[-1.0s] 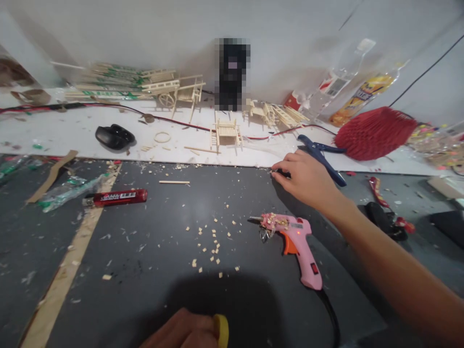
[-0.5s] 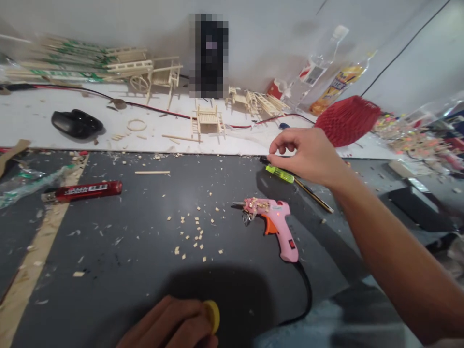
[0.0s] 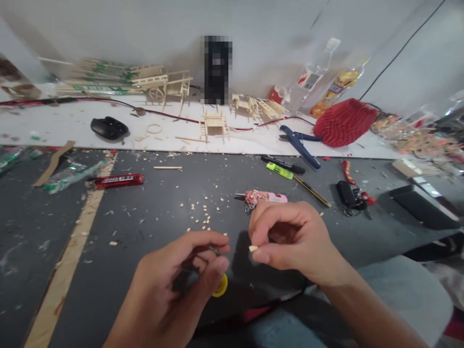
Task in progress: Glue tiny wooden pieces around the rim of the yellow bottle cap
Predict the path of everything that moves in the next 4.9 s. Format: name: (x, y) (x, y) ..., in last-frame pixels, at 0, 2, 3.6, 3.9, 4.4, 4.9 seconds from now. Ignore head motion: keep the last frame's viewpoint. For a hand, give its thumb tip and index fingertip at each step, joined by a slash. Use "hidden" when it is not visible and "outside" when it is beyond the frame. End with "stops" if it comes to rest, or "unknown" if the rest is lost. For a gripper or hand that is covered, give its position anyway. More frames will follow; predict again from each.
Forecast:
blue cutting pliers: (299, 144) (315, 226) (228, 263) (228, 261) (228, 263) (232, 307)
tiny wooden piece: (253, 248) (223, 225) (189, 213) (190, 211) hidden hidden
left hand: (223, 257)/(228, 250) (205, 220)/(193, 226) (171, 216)/(171, 205) (174, 205)/(176, 205) (188, 210)/(177, 193) unknown
right hand: (235, 274)/(249, 253) (295, 270)/(285, 225) (242, 300)/(241, 303) (239, 299)/(241, 304) (228, 286)/(236, 302) (238, 314)/(245, 347)

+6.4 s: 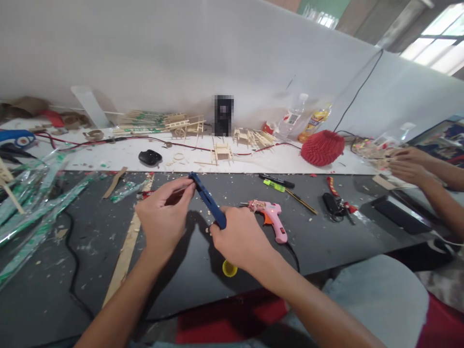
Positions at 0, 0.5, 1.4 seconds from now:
blue cutting pliers: (208, 201) (227, 195) (288, 161)
left hand: (190, 182)/(187, 180) (195, 187)/(195, 188) (205, 215)/(206, 213)
right hand: (214, 226)/(215, 229) (238, 210)/(242, 217) (288, 165)/(294, 157)

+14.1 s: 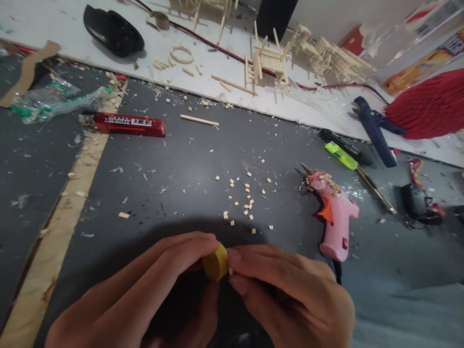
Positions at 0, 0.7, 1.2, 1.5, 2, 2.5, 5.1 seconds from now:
yellow bottle cap: hidden hidden hidden (219, 286) hidden (314, 293) (264, 281)
tiny wooden piece: (231, 272) (226, 266) (225, 275) (225, 282) (358, 327) (301, 269) hidden
right hand: (230, 268)/(218, 274) (230, 260)/(215, 270) (242, 261)/(241, 257) (276, 273)/(285, 310) unknown

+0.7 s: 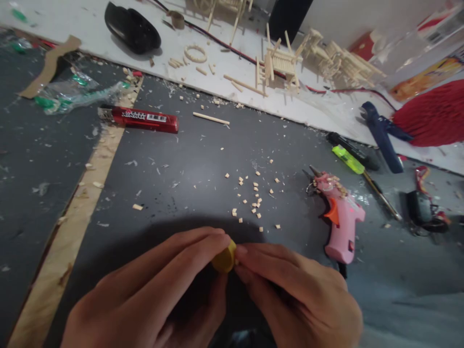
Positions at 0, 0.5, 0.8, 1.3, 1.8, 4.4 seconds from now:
yellow bottle cap: hidden hidden (233, 279) (385, 347) (329, 288) (271, 278)
tiny wooden piece: (236, 261) (237, 269) (238, 275) (375, 319) (317, 265) hidden
right hand: (240, 256)/(226, 264) (252, 257)/(252, 252) (287, 269)/(296, 305) unknown

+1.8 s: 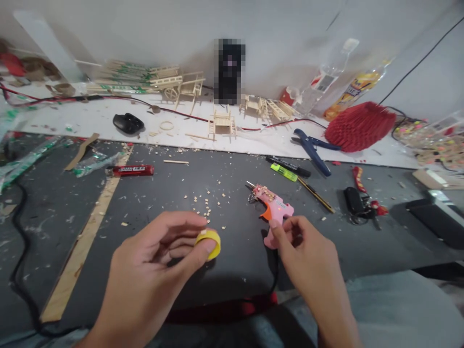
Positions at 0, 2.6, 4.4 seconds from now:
yellow bottle cap: (209, 244) (215, 264) hidden
pink hot glue gun: (274, 207) hidden (261, 212)
left hand: (210, 233)/(204, 227) (206, 262)/(215, 249) unknown

